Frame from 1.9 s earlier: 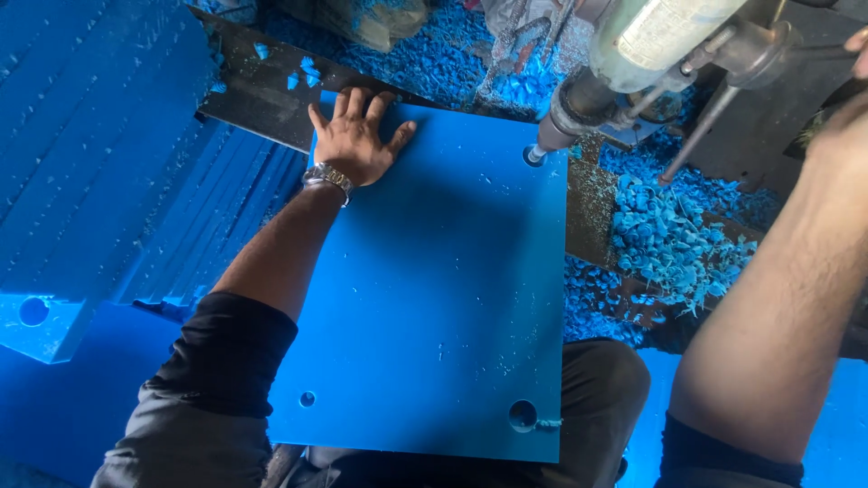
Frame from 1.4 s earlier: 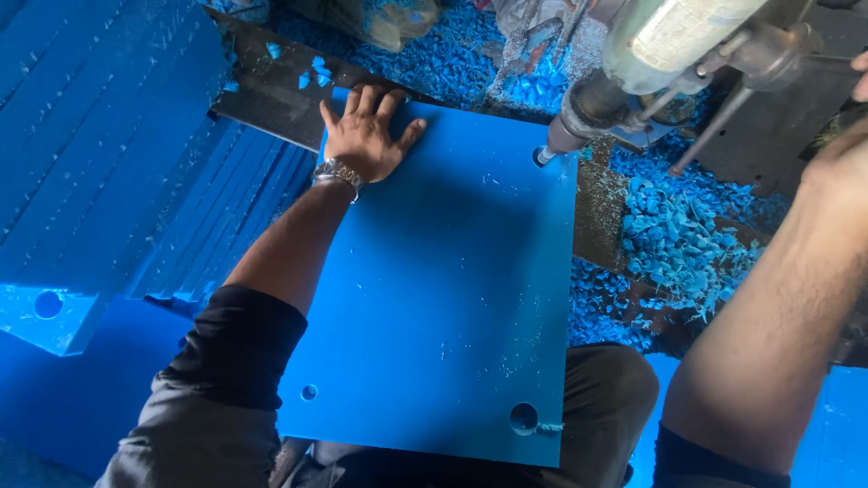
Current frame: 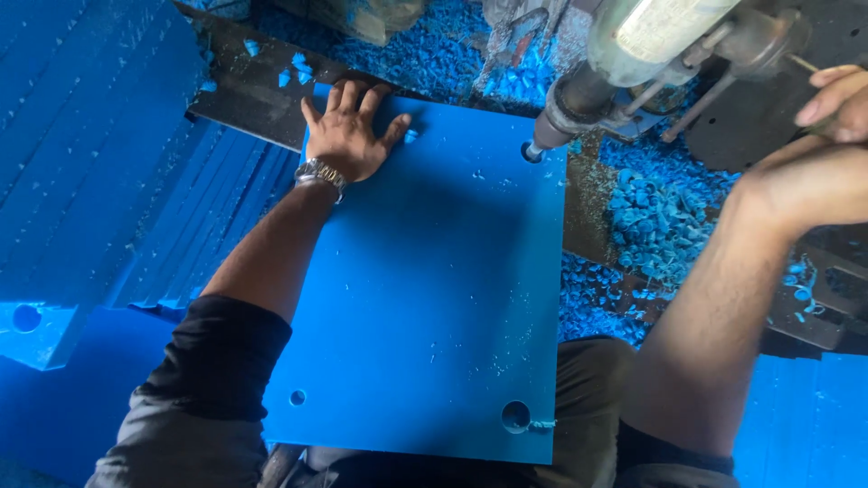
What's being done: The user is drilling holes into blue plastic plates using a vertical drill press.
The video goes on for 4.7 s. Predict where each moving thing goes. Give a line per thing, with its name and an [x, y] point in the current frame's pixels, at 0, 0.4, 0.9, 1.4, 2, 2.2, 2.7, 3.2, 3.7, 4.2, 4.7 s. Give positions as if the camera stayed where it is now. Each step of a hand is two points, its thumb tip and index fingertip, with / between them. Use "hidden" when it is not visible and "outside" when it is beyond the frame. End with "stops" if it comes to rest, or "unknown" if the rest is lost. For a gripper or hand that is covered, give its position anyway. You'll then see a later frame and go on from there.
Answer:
drill press spoked feed handle: [766, 45] [770, 40] [769, 42] [778, 46] [779, 28] [777, 32] [784, 31] [772, 51] [783, 58] [789, 40] [790, 42]
left hand: [405, 120]/[379, 84] [404, 120]/[380, 83] [404, 120]/[379, 86] [405, 121]/[380, 85] [403, 117]/[376, 83] [403, 118]/[377, 82] [406, 115]/[378, 79] [411, 117]/[387, 82] [411, 116]/[387, 80] [558, 436]/[569, 398] [456, 487]/[462, 471]
right hand: outside/[842, 136] outside/[840, 136] outside/[831, 150] outside/[830, 147] outside/[824, 163] outside/[822, 145] outside/[832, 140] [722, 42]/outside [734, 174]/[683, 204] [742, 158]/[690, 189] [744, 158]/[695, 188]

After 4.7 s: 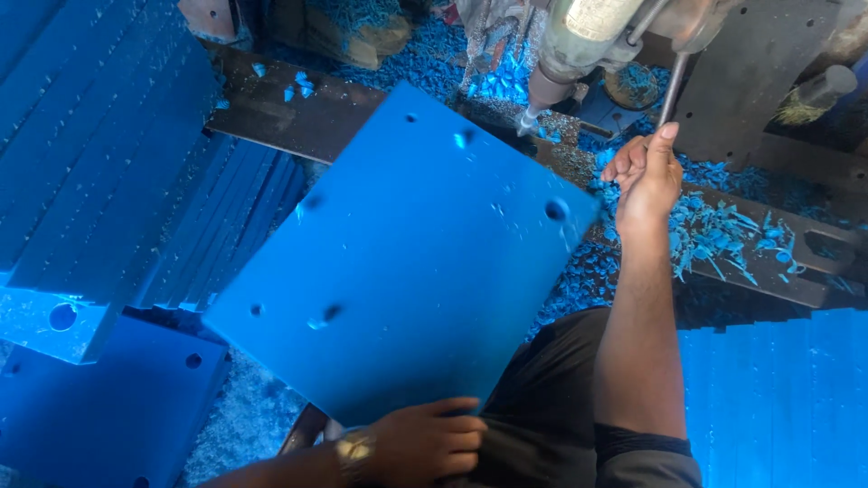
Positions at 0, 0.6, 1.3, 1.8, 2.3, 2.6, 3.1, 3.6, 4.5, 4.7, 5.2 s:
blue plastic plate with corner holes: [404, 260] [416, 273] [411, 260] [406, 266] stops
drill press spoked feed handle: [696, 22] [696, 27] [692, 22] [683, 24] [689, 24] [694, 26] [686, 23] [680, 25] [684, 20] [684, 18] [679, 27]
left hand: [454, 476]/[459, 460] [330, 454]/[337, 403] [327, 394]/[321, 368] [432, 192]/[420, 145] [440, 179]/[412, 127] [441, 179]/[409, 128] stops
right hand: [678, 128]/[643, 163] [681, 129]/[644, 165] [676, 132]/[640, 166] [669, 131]/[633, 163] [661, 65]/[644, 69] [690, 29]/[659, 40] [672, 57]/[637, 59] outside outside/[659, 35] [674, 27]/[649, 49] outside

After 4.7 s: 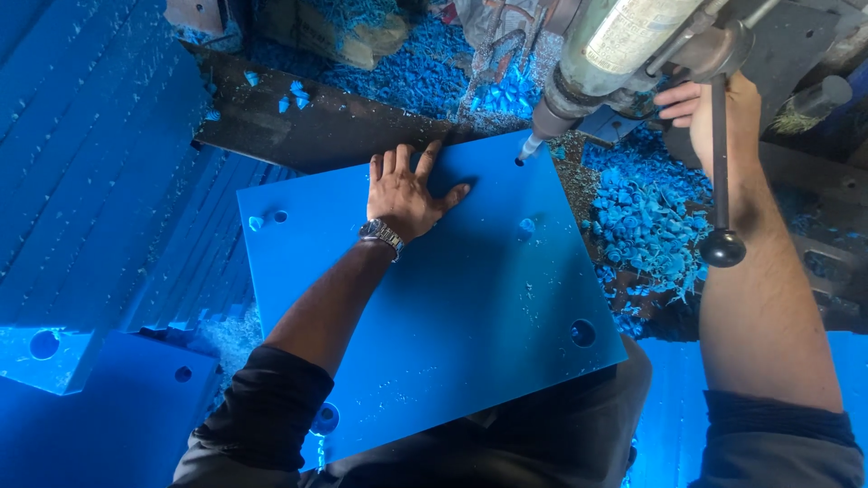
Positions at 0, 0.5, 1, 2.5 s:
right hand: [713, 60]/[682, 78] [749, 10]/[731, 3] [748, 20]/[727, 7] [771, 7]/[738, 7]

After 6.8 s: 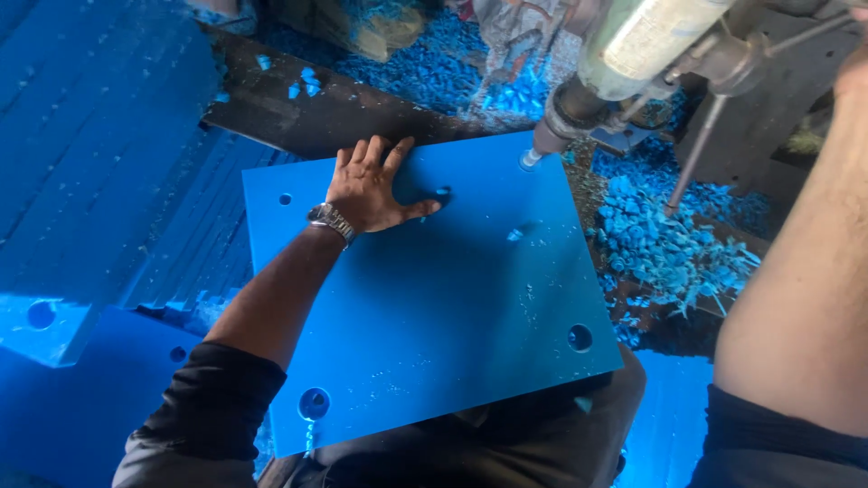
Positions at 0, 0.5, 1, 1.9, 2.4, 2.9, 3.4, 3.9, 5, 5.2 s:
left hand: [436, 210]/[407, 136] [433, 204]/[401, 134] [430, 202]/[396, 132] [432, 202]/[398, 134] [431, 199]/[398, 132] [430, 197]/[396, 131] stops

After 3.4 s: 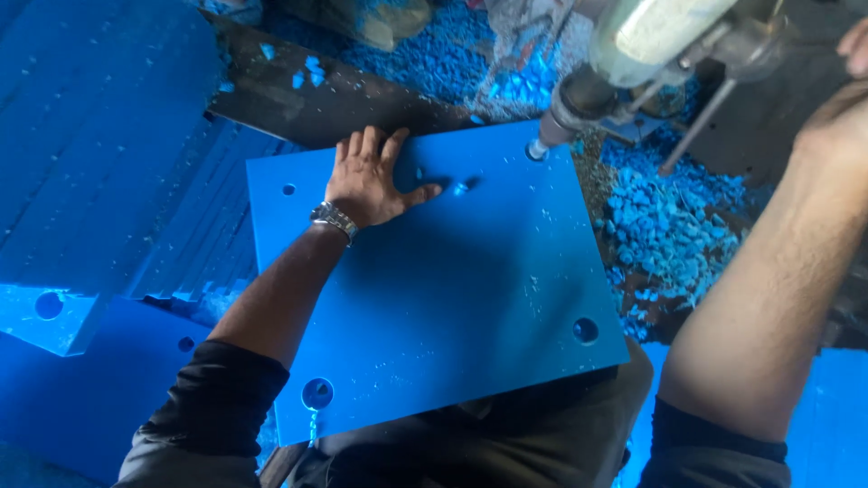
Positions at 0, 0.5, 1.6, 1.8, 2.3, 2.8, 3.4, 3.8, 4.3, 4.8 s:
drill press spoked feed handle: [751, 47] [743, 55] [744, 53] [744, 48] [747, 36] [751, 32] [752, 30] [750, 34] [744, 33] [751, 29]
right hand: outside/[867, 85] outside outside/[855, 106] outside/[841, 118] outside/[828, 125] outside/[825, 123] outside/[837, 138] outside/[831, 136] outside/[820, 142] outside/[827, 141]

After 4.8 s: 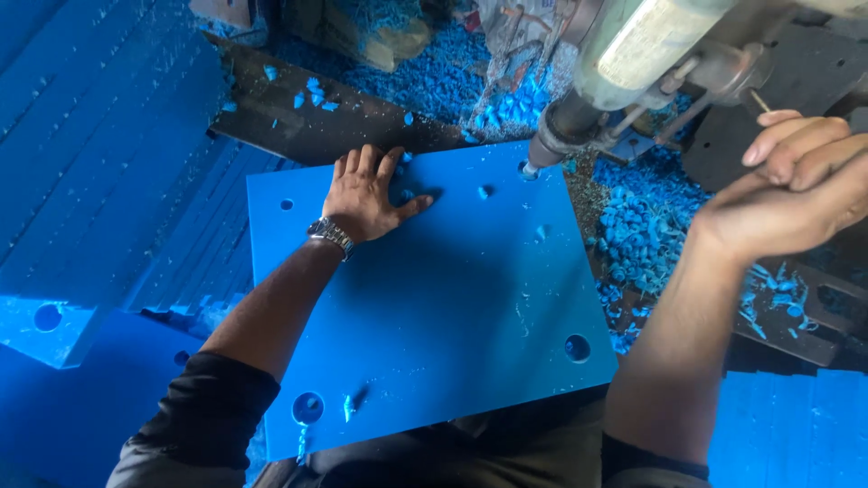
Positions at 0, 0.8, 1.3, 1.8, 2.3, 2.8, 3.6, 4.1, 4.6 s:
blue plastic plate with corner holes: [427, 286] [427, 286] [427, 286] [427, 286] [427, 286] [427, 286] [406, 295] [409, 308] [422, 292]
drill press spoked feed handle: [735, 73] [741, 73] [746, 83] [737, 96] [731, 75] [711, 77] [737, 79] [731, 97] [730, 91]
left hand: [425, 202]/[394, 145] [425, 201]/[394, 142] [425, 200]/[394, 142] [425, 206]/[396, 148] [424, 200]/[393, 143] [511, 319]/[512, 275] outside outside/[345, 477] [290, 454]/[249, 388]
right hand: outside/[808, 181] outside/[811, 194] [860, 180]/[800, 208] outside/[843, 81] [716, 133]/[664, 160] [700, 147]/[652, 178] [714, 154]/[665, 182] stops

